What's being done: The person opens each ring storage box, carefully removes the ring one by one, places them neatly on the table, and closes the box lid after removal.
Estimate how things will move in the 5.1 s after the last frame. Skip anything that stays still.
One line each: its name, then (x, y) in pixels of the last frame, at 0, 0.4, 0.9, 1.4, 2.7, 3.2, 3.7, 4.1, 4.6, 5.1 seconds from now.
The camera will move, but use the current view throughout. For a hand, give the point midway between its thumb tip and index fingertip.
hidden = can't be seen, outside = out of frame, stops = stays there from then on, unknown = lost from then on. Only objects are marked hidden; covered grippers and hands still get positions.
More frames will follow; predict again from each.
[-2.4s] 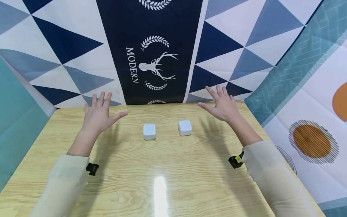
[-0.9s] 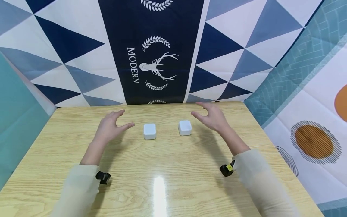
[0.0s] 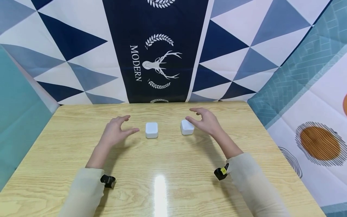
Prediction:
left hand: (139, 122) (142, 124) (145, 127) (147, 128) (151, 132) (152, 131) (153, 131) stops
right hand: (194, 114) (188, 116) (184, 119) (178, 122) (165, 127) (163, 128) (161, 129) (160, 128) (158, 129) (157, 129)

